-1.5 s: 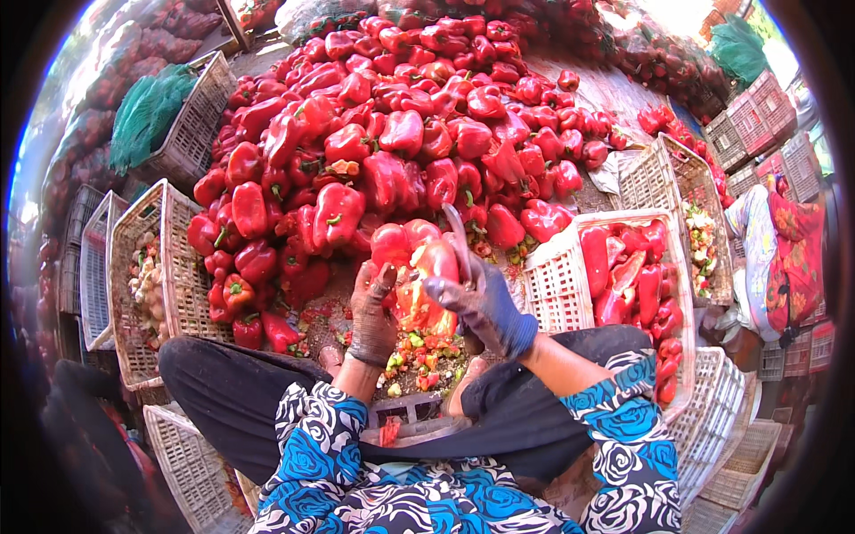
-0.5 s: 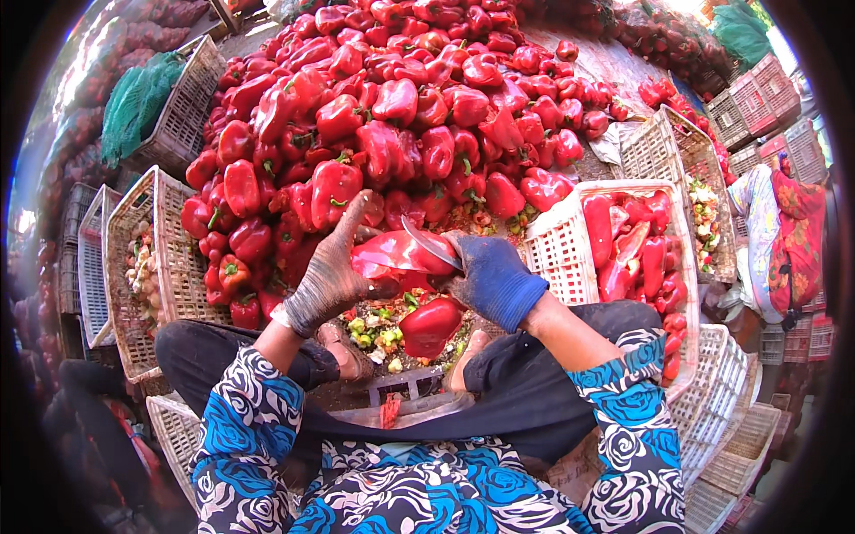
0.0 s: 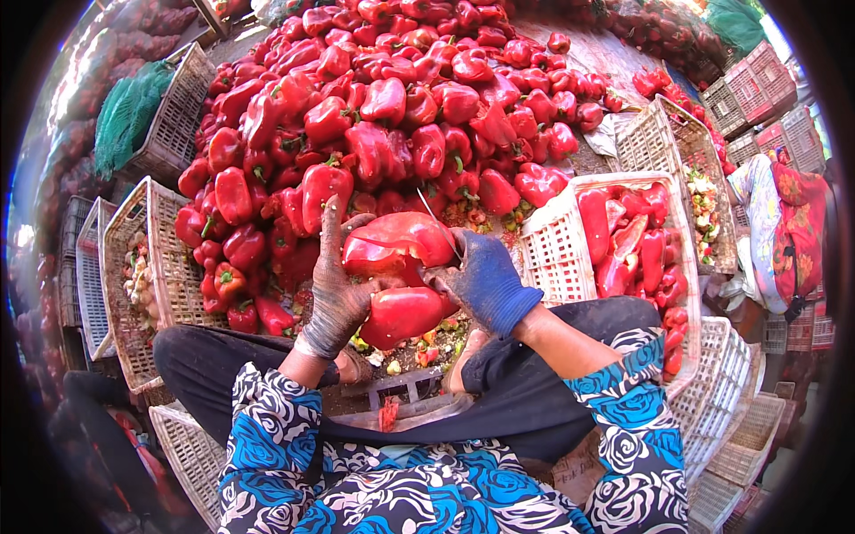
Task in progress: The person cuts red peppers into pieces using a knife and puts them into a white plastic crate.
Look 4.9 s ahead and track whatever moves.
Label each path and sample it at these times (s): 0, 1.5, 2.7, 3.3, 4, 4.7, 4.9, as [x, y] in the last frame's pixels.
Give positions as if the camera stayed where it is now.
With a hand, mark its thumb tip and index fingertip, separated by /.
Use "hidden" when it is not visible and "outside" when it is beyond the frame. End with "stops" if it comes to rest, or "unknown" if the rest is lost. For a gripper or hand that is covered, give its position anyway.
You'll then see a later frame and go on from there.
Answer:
small curved knife: [436, 219] hidden [689, 328] [644, 305] [480, 233] [481, 231] [513, 242]
split red pepper: [401, 274] [686, 205] [660, 367] stops
pale pepper core: hidden [319, 248] [329, 269] [423, 257] [451, 243] stops
left hand: [410, 287]/[334, 196] [333, 250]/[322, 201] [338, 269]/[329, 231] [418, 259]/[419, 239] [439, 267]/[439, 236] [425, 271]/[433, 248] [432, 268]/[438, 247]
right hand: [426, 270]/[437, 241] [708, 224]/[695, 233] [681, 330]/[685, 330] [690, 333]/[689, 329] [451, 275]/[456, 248] [447, 258]/[457, 246] [466, 254]/[467, 244]

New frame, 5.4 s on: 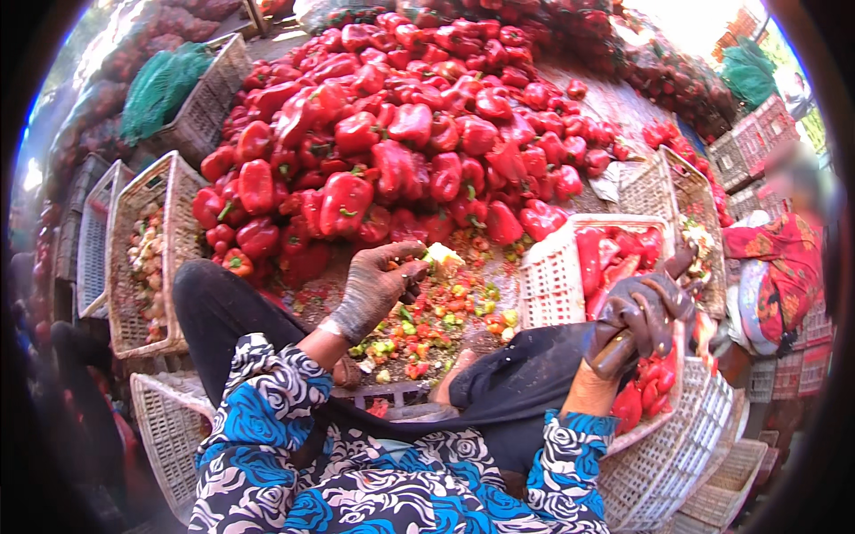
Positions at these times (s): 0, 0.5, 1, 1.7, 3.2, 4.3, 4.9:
small curved knife: [657, 291] [566, 288] [547, 280] [495, 276] [443, 243] [458, 255] [453, 277]
red pepper with orange patch: [256, 186] [256, 186] [258, 188] [265, 181] [406, 234] [402, 269] [409, 242]
pale pepper core: [442, 258] [122, 235] hidden hidden hidden hidden hidden
left hand: [420, 263]/[422, 251] [115, 242]/[114, 231] [254, 189]/[236, 179] [278, 183]/[252, 170] [394, 230]/[400, 211] [374, 288]/[375, 244] [380, 262]/[364, 233]
right hand: [662, 304]/[671, 296] [581, 258]/[548, 245] [548, 260]/[521, 253] [471, 253]/[455, 262] [402, 267]/[412, 239] [431, 273]/[416, 269] [414, 282]/[401, 278]

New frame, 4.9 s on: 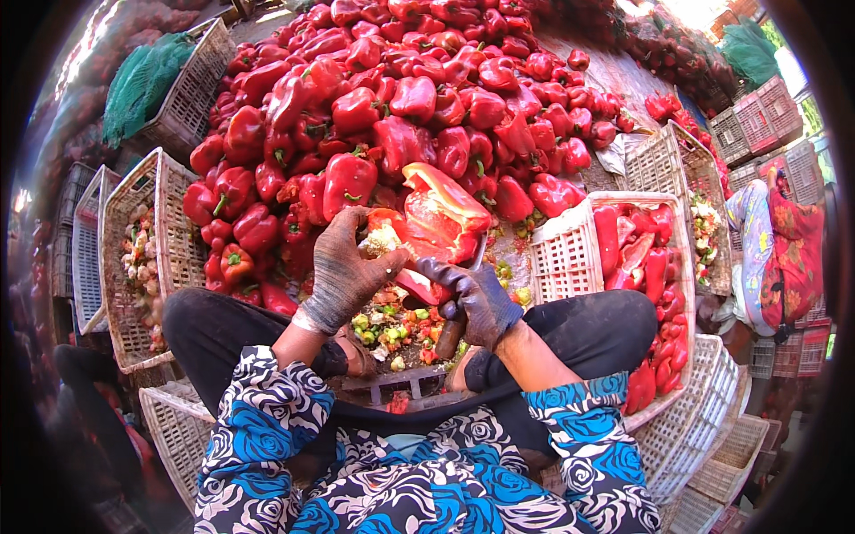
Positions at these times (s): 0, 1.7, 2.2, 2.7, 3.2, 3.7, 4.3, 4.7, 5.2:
small curved knife: [477, 264] [422, 255] [426, 250] [411, 240] [465, 276] [583, 343] [669, 392] [664, 383] [610, 365]
red pepper with orange patch: [430, 230] [387, 249] [385, 275] [365, 283] [349, 296] [655, 362] [564, 181] [661, 353] [628, 339]
pale pepper core: [381, 240] [354, 255] [174, 199] hidden hidden hidden hidden hidden hidden
left hand: [398, 251]/[378, 220] [358, 256]/[344, 226] [186, 204]/[167, 181] [349, 288]/[375, 233] [329, 141]/[334, 130] [360, 169]/[366, 168] [600, 214]/[596, 186] [684, 364]/[676, 309] [603, 259]/[594, 241]
right hand: [436, 272]/[420, 267] [390, 289]/[401, 276] [414, 289]/[413, 273] [390, 292]/[385, 281] [433, 314]/[432, 297] [627, 396]/[640, 377] [658, 382]/[666, 352] [644, 376]/[638, 365] [602, 376]/[608, 354]

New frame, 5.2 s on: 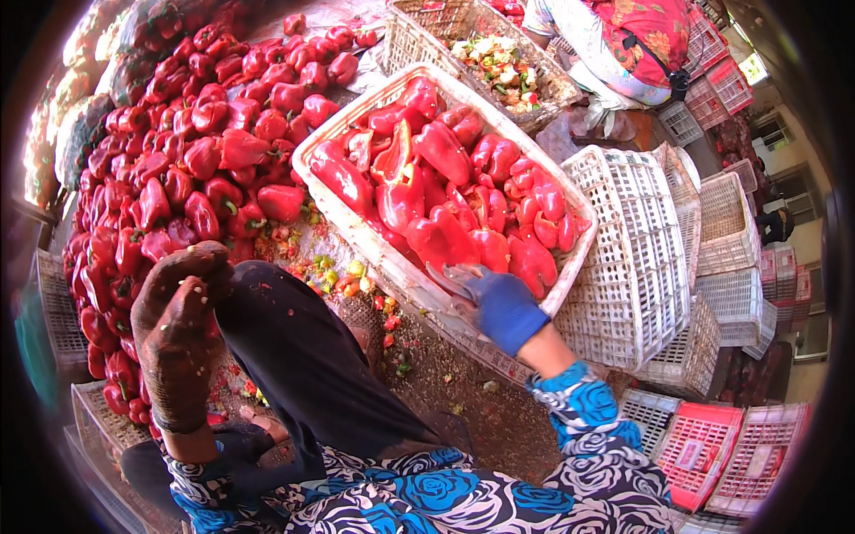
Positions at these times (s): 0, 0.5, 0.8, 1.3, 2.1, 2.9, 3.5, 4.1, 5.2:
small curved knife: [461, 278] [416, 204] [430, 204] [434, 190] [222, 280] [229, 376] hidden hidden [211, 328]
red pepper with orange patch: [448, 244] [379, 208] stops
large red bell pepper: [160, 312] [160, 312] [160, 312] [158, 305] [157, 303] [120, 329] [155, 335] [169, 370] [179, 367]
left hand: [189, 281]/[207, 253] [132, 301]/[141, 282] [162, 360]/[164, 354] [189, 312]/[144, 309] [166, 306]/[135, 285] [136, 341]/[113, 307] [183, 351]/[179, 345] [173, 365]/[180, 351] [192, 352]/[156, 319]
right hand: [460, 295]/[449, 270] [424, 214]/[415, 187] [441, 224]/[431, 203] [431, 191]/[422, 170] [206, 310]/[214, 296] [233, 394]/[234, 390] [199, 373]/[181, 307] [209, 389]/[211, 368] [213, 388]/[224, 371]

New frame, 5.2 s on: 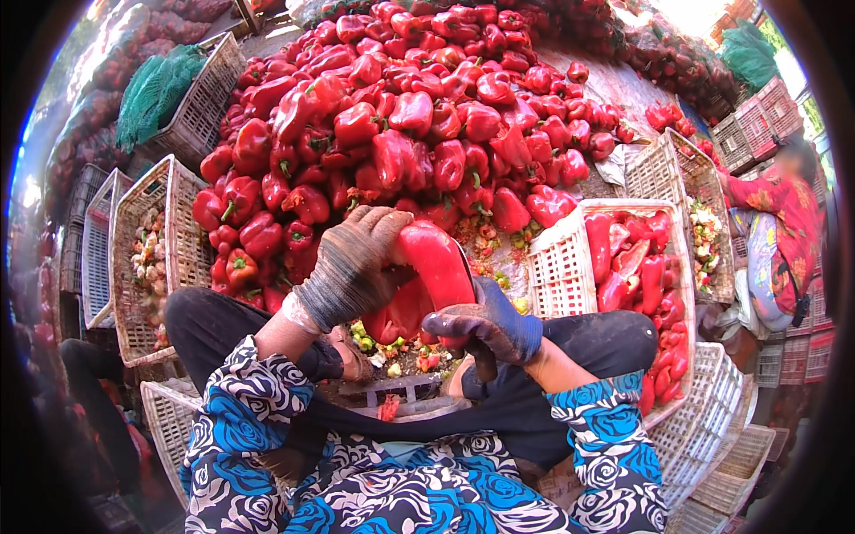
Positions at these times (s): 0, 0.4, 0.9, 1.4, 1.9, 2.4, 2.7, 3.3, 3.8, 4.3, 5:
small curved knife: [470, 274] [478, 345] [476, 335] [474, 325] [513, 344] [557, 364] [585, 376] [633, 422] [646, 386] [701, 408] [664, 420]
large red bell pepper: [421, 278] [414, 282] [403, 292] [406, 264] [390, 228] [430, 225] [633, 283] [637, 396] [635, 392] [640, 388] [647, 382]
pale pepper core: hidden [376, 218] [226, 201] [138, 195] hidden hidden hidden hidden hidden hidden hidden
red pepper half: hidden hidden hidden hidden hidden hidden [340, 184] [356, 203] [412, 198] [680, 404] [620, 407]
left hand: [408, 267]/[408, 214] [388, 237]/[371, 205] [343, 253]/[341, 221] [159, 201]/[145, 184] [333, 242]/[357, 224] [378, 242]/[374, 204] [337, 216]/[331, 183] [352, 229]/[351, 202] [407, 226]/[404, 192] [652, 374]/[691, 363] [643, 345]/[667, 333]
right hand: [433, 321]/[430, 309] [430, 315]/[433, 319] [422, 325]/[429, 311] [432, 296]/[436, 304] [407, 289]/[412, 262] [438, 285]/[429, 259] [619, 360]/[581, 305] [619, 424]/[634, 415] [633, 395]/[652, 378] [710, 403]/[685, 379] [650, 412]/[669, 396]

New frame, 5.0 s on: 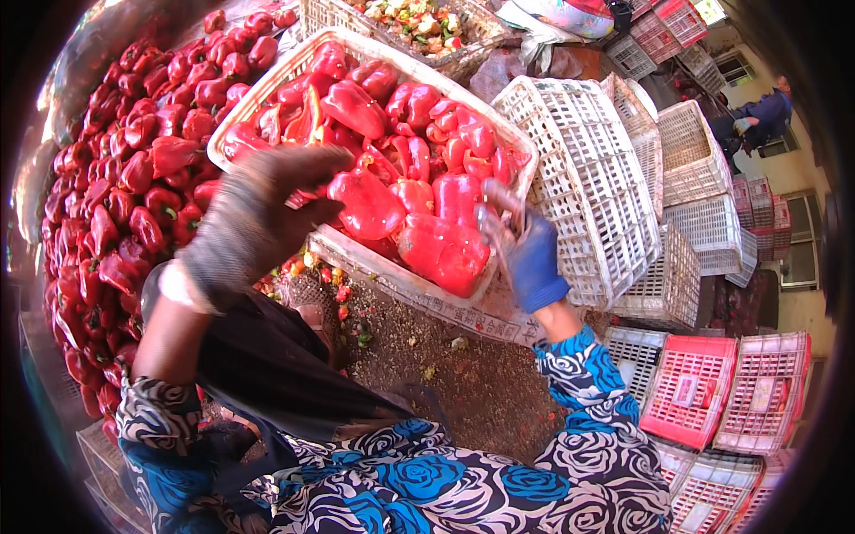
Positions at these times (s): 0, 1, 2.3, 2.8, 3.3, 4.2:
small curved knife: [514, 214] [445, 229] [163, 324] [181, 350] [147, 305] [148, 276]
small red bell pepper: [195, 380] [195, 380] [167, 323] [137, 338] [146, 338] [138, 312]
left hand: [328, 206]/[347, 160] [129, 353]/[123, 346] [161, 343]/[148, 313] [118, 350]/[122, 328] [130, 343]/[131, 329] [121, 355]/[136, 329]
right hand: [486, 222]/[491, 186] [437, 229]/[432, 212] [172, 351]/[189, 349] [194, 376]/[212, 376] [175, 342]/[147, 302] [160, 347]/[153, 316]

